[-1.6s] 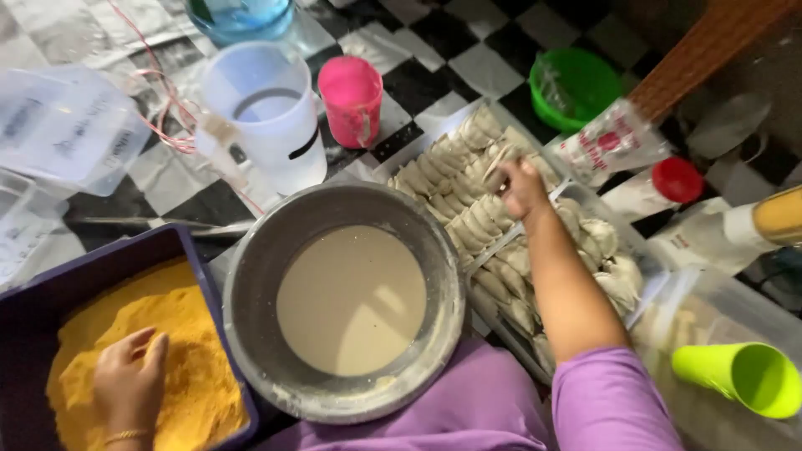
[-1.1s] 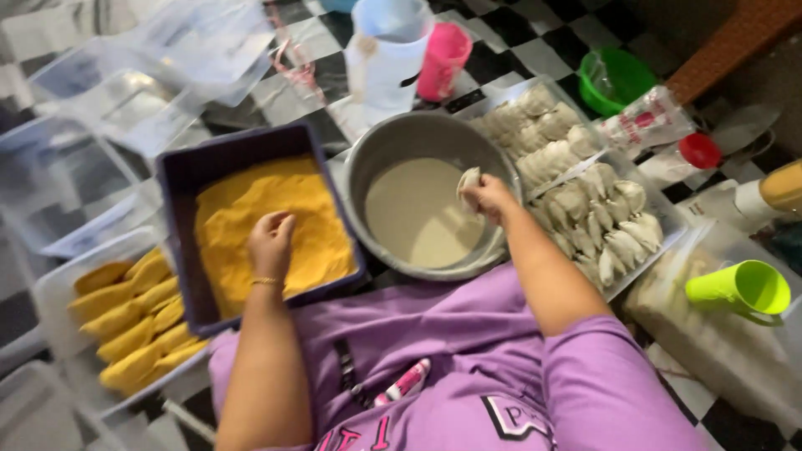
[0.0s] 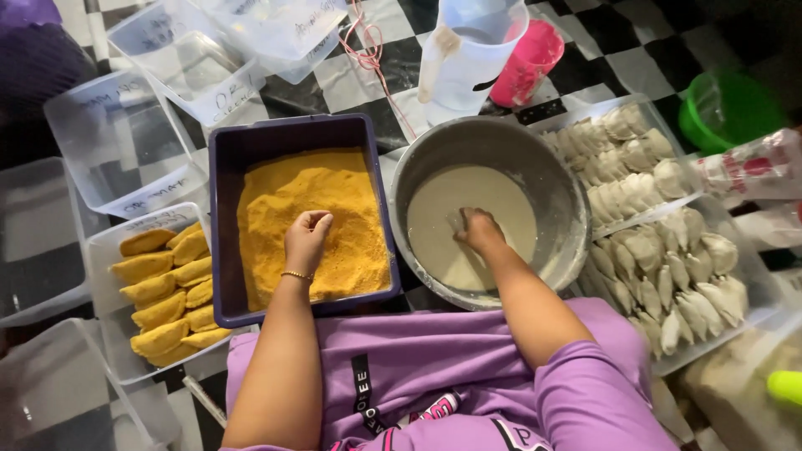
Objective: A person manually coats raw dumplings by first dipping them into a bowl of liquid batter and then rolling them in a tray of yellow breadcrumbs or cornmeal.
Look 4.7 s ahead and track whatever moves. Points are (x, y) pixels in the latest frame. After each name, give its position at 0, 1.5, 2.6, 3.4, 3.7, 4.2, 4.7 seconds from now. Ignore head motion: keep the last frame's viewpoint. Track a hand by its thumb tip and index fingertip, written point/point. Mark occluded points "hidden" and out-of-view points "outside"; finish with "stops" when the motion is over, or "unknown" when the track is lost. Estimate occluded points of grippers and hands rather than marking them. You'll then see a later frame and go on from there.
half-moon dumpling: (456, 223) (479, 206) (516, 168) (490, 205) (370, 248) (310, 236) (309, 249)
left hand: (333, 219)/(331, 215) (340, 219)/(336, 219) (342, 221)/(340, 220) (346, 247)/(336, 233) (349, 232)/(340, 243) (332, 252)/(313, 235) (285, 225)/(265, 241)
right hand: (456, 236)/(462, 213) (472, 220)/(482, 200) (489, 166)/(505, 158) (489, 227)/(486, 212) (375, 257)/(368, 238) (513, 166)/(513, 162) (603, 202)/(618, 201)

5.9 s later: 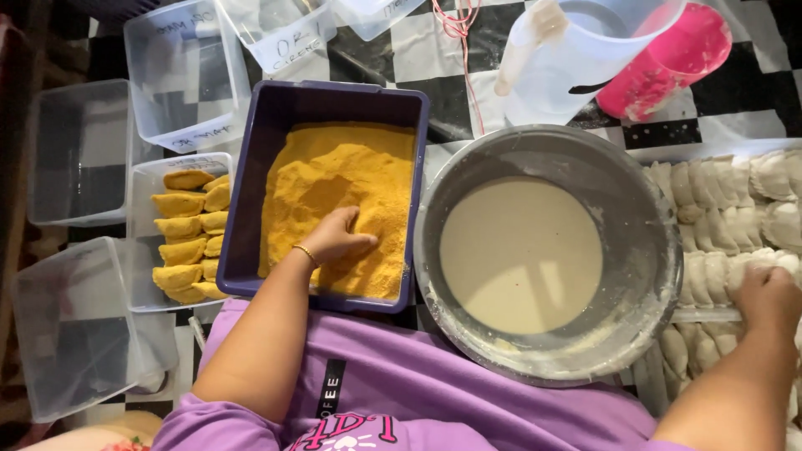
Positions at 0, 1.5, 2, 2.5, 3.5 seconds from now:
half-moon dumpling: hidden (358, 189) (375, 153) stops
half-moon dumpling: (764, 263) (564, 232) (556, 247) (539, 239) (366, 202)
left hand: (374, 243)/(363, 232) (351, 174)/(362, 183) (337, 167)/(359, 164) (375, 207)/(340, 195) (382, 226)/(364, 199)
right hand: (749, 267)/(760, 283) (554, 235)/(557, 221) (562, 237)/(561, 219) (525, 249)/(564, 217) (688, 229)/(696, 219)

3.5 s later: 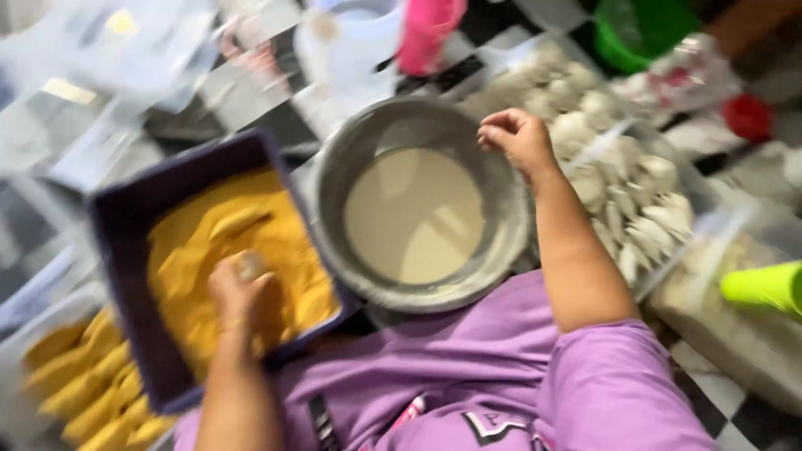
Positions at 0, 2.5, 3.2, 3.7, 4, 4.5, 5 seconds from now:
half-moon dumpling: (248, 266) (239, 238) (246, 224) (261, 185) stops
left hand: (278, 276)/(245, 265) (238, 259)/(222, 269) (214, 257)/(225, 246) (209, 251)/(221, 242) (258, 236)/(253, 237) (270, 238)/(262, 237) (277, 239)/(265, 240)

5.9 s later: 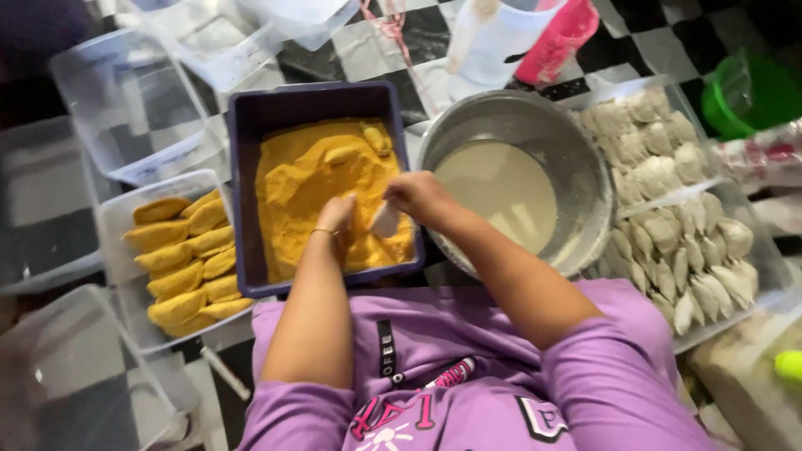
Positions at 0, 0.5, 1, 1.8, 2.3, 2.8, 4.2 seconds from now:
half-moon dumpling: (385, 219) (347, 207) (356, 219) (356, 219) (351, 206) (286, 181) (305, 176)
half-moon dumpling: hidden hidden (646, 174) (511, 197) (482, 193) (489, 179) (510, 190)
left hand: (363, 197)/(351, 210) (363, 225)/(341, 211) (318, 192)/(328, 196) (344, 192)/(338, 211) (363, 230)/(351, 212) (280, 172)/(255, 180) (372, 212)/(366, 195)
right hand: (393, 206)/(388, 200) (603, 147)/(608, 140) (629, 188)/(653, 181) (503, 200)/(514, 197) (485, 195)/(486, 187) (480, 193)/(483, 179) (511, 197)/(525, 193)

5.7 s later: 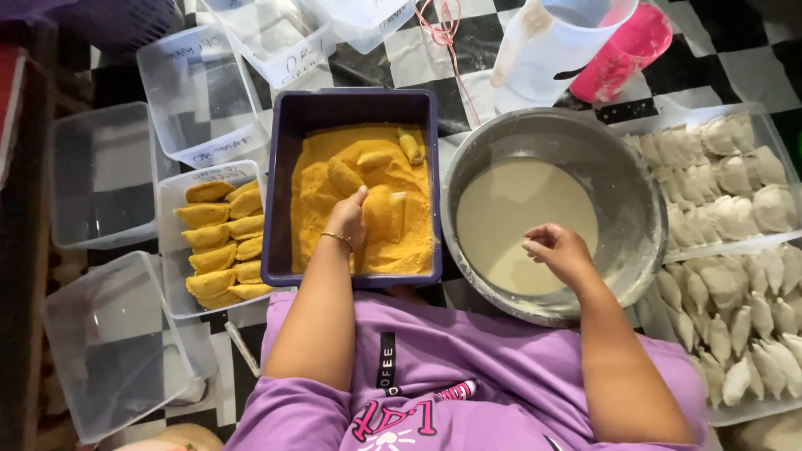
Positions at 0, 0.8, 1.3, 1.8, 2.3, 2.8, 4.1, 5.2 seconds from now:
half-moon dumpling: (411, 147) (411, 147) (403, 148) (393, 150) (401, 192) (410, 198) (404, 184) (402, 179)
half-moon dumpling: (392, 214) (353, 194) (320, 217) stops
left hand: (366, 189)/(366, 198) (369, 206)/(348, 200) (421, 144)/(391, 145) (404, 169)/(392, 148) (394, 214)/(394, 188) (392, 215)/(393, 191) (384, 176)/(386, 172) (383, 171)/(376, 173)
right hand: (529, 247)/(530, 236) (529, 250)/(527, 240) (532, 246)/(532, 233) (526, 240)/(527, 229) (529, 223)/(519, 199) (416, 212)/(391, 187) (510, 238)/(511, 213) (403, 238)/(379, 216)

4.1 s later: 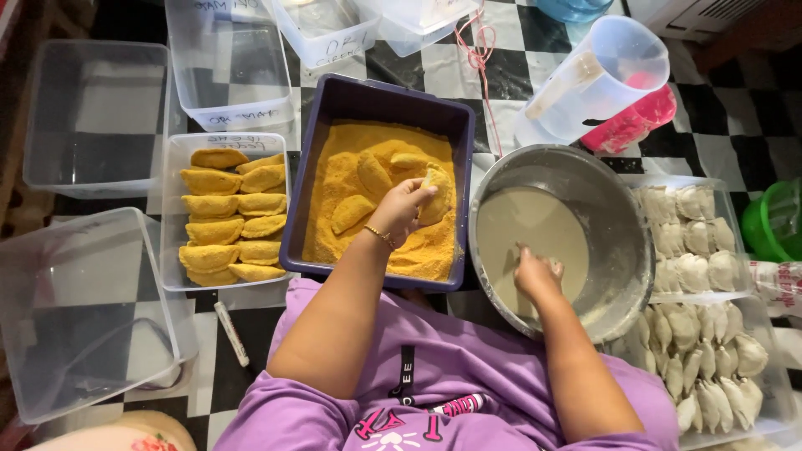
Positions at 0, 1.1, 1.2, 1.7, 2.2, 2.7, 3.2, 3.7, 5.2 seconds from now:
half-moon dumpling: (434, 195) (432, 189) (433, 189) (416, 180) (405, 220) (407, 221) (411, 234) (419, 217) (334, 192)
left hand: (434, 187)/(428, 181) (434, 181)/(416, 180) (432, 181)/(415, 180) (427, 192)/(409, 179) (406, 219)/(386, 217) (410, 231)/(393, 219) (407, 223)/(401, 220) (429, 240)/(424, 220) (333, 163)/(309, 151)
right hand: (520, 266)/(522, 242) (457, 255)/(442, 229) (451, 257)/(436, 231) (486, 254)/(470, 223) (548, 275)/(552, 238) (548, 277)/(550, 241) (551, 278)/(550, 244) (613, 259)/(619, 241) (527, 260)/(534, 248)

